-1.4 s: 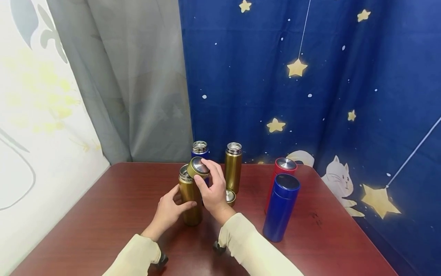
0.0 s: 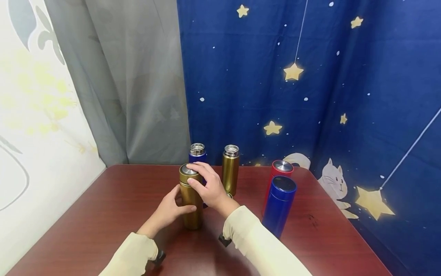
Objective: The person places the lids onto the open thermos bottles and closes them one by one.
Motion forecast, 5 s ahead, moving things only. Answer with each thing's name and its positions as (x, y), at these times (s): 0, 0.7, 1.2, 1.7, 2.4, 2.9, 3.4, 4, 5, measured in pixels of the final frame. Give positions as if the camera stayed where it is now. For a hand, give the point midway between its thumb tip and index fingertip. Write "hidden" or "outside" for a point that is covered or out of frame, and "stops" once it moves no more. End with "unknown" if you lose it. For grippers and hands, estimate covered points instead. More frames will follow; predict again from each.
left hand: (188, 194) (186, 184) stops

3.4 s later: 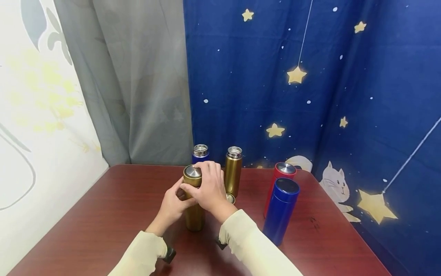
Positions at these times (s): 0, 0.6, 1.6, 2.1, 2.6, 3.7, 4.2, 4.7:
right hand: (183, 176) (195, 172) (193, 173) (188, 177) (186, 179) (186, 176) (186, 177) (189, 173)

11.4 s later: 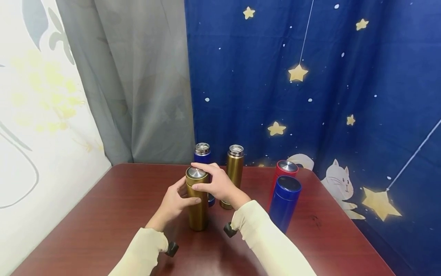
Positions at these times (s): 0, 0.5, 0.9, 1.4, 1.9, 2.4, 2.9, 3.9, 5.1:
gold thermos bottle: (198, 205) (197, 205) (196, 206) (196, 205) (196, 204) (194, 203) (193, 202) (185, 196) (174, 192)
gold lid with steel top: (197, 176) (195, 175) (194, 175) (194, 175) (194, 174) (193, 173) (192, 173) (183, 167) (171, 165)
left hand: (193, 185) (192, 185) (191, 184) (192, 184) (191, 184) (189, 182) (189, 182) (179, 177) (167, 174)
right hand: (188, 176) (185, 175) (185, 175) (185, 175) (191, 175) (197, 179) (203, 181) (201, 194) (199, 200)

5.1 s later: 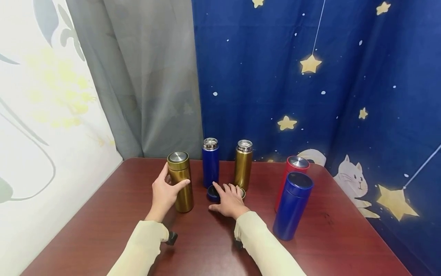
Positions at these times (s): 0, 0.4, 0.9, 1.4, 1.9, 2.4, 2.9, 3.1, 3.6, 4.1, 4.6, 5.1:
blue lid with black top: (214, 194) (215, 196) (217, 198) (217, 200) (218, 202) (221, 201) (226, 197) (227, 196) (228, 195) (229, 195) (231, 194) (233, 188)
left hand: (175, 170) (171, 170) (168, 170) (165, 171) (181, 179) (197, 177) (198, 173) (199, 170) (200, 167) (204, 165) (206, 166) (206, 169)
right hand: (207, 196) (207, 199) (210, 200) (211, 202) (210, 203) (211, 202) (215, 196) (216, 195) (218, 194) (219, 192) (222, 190) (223, 184)

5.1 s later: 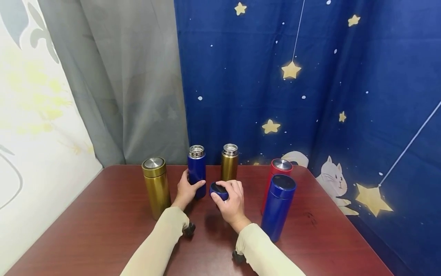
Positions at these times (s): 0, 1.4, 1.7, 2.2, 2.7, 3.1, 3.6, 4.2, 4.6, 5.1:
blue thermos bottle: (197, 172) (202, 184) (202, 186) (204, 190) (205, 194) (205, 195) stops
blue lid with black top: (219, 192) (220, 174) (219, 173) (216, 168) (206, 164) (205, 168) stops
left hand: (192, 174) (199, 187) (200, 189) (202, 192) (203, 195) (203, 196) (203, 183) (204, 177) stops
right hand: (209, 189) (213, 176) (214, 174) (211, 169) (198, 164) (196, 167) (198, 168) (199, 170) (197, 170) (195, 168)

